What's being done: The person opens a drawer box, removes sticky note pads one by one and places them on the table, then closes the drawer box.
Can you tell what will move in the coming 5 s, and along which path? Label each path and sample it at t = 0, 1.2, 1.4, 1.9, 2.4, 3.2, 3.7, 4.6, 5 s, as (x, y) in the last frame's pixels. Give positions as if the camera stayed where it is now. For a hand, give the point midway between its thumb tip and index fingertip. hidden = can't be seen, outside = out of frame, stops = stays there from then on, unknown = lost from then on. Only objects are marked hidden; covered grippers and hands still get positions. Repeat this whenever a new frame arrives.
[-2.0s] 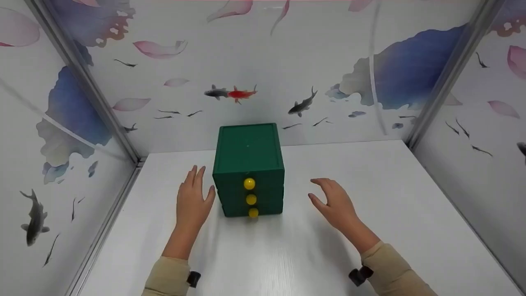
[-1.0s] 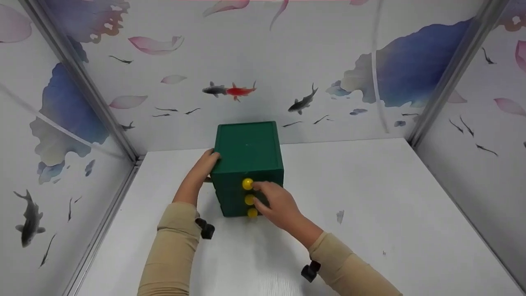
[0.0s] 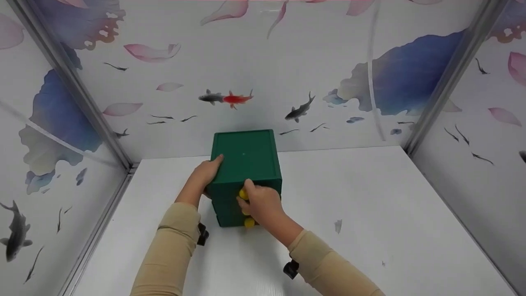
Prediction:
green drawer with yellow knob: (244, 188) (244, 196) (245, 198) (245, 203) (246, 207) (247, 212) (247, 215) (247, 220) (246, 222)
right hand: (246, 196) (248, 204) (248, 208) (250, 216) (251, 222) (250, 234) (252, 240) (252, 252) (251, 254)

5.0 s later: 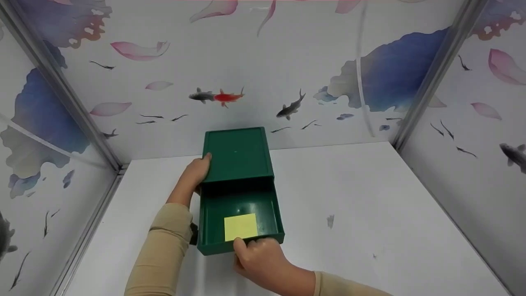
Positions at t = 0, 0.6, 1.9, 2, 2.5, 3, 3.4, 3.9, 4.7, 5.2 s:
yellow sticky note pad: (241, 227) (241, 227) (241, 227) (241, 227) (241, 227) (239, 226) (241, 226) (240, 229) (259, 212) (275, 201)
right hand: (245, 251) (247, 255) (243, 216) (243, 215) (243, 216) (243, 214) (246, 219) (255, 228) (269, 202) (285, 192)

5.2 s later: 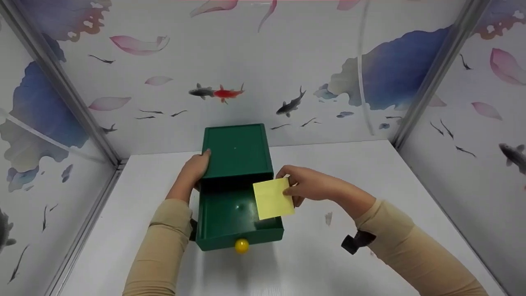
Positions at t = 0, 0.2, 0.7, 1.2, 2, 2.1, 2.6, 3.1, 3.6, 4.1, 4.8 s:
yellow sticky note pad: (274, 198) (279, 195) (293, 185) (294, 186) (293, 191) (293, 192) (298, 195) (299, 197) stops
right hand: (284, 189) (288, 185) (304, 178) (304, 181) (302, 189) (302, 190) (306, 193) (309, 194) (315, 195) (312, 201) (300, 219)

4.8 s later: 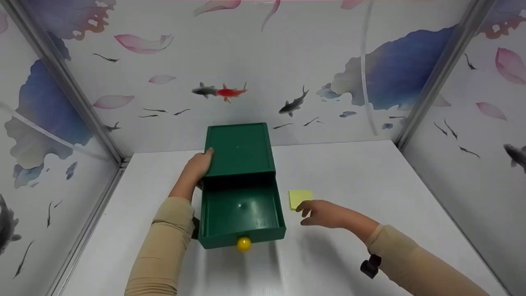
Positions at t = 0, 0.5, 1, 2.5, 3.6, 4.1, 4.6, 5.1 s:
green drawer with yellow knob: (242, 214) (242, 214) (242, 214) (240, 213) (239, 205) (237, 200) (238, 196) (239, 192)
right hand: (302, 218) (297, 225) (292, 232) (283, 229) (280, 214) (277, 207) (276, 197) (276, 185)

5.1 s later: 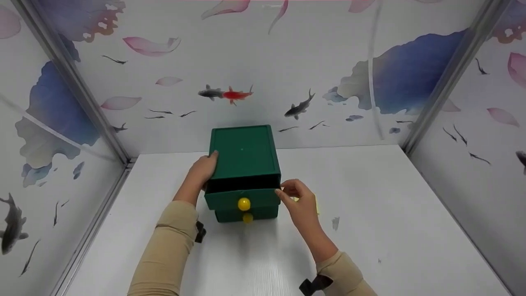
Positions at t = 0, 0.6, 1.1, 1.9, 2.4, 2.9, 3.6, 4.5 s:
green drawer with yellow knob: (243, 195) (242, 190) (244, 186) (245, 185) (248, 179) stops
right hand: (281, 189) (281, 184) (280, 179) (281, 180) (274, 194) (259, 206) (250, 211) (253, 202)

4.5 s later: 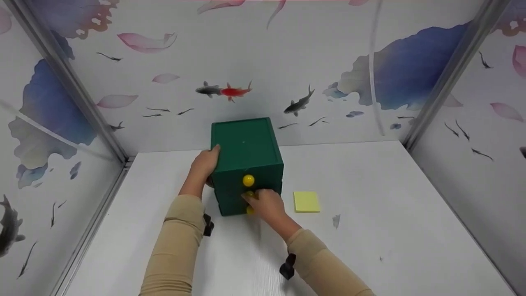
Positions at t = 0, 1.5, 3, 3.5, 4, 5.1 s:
green drawer with yellow knob: (249, 193) (251, 198) (253, 206) (254, 210) (255, 214) (254, 220)
right hand: (253, 200) (256, 215) (261, 231) (264, 236) (263, 240) (268, 251)

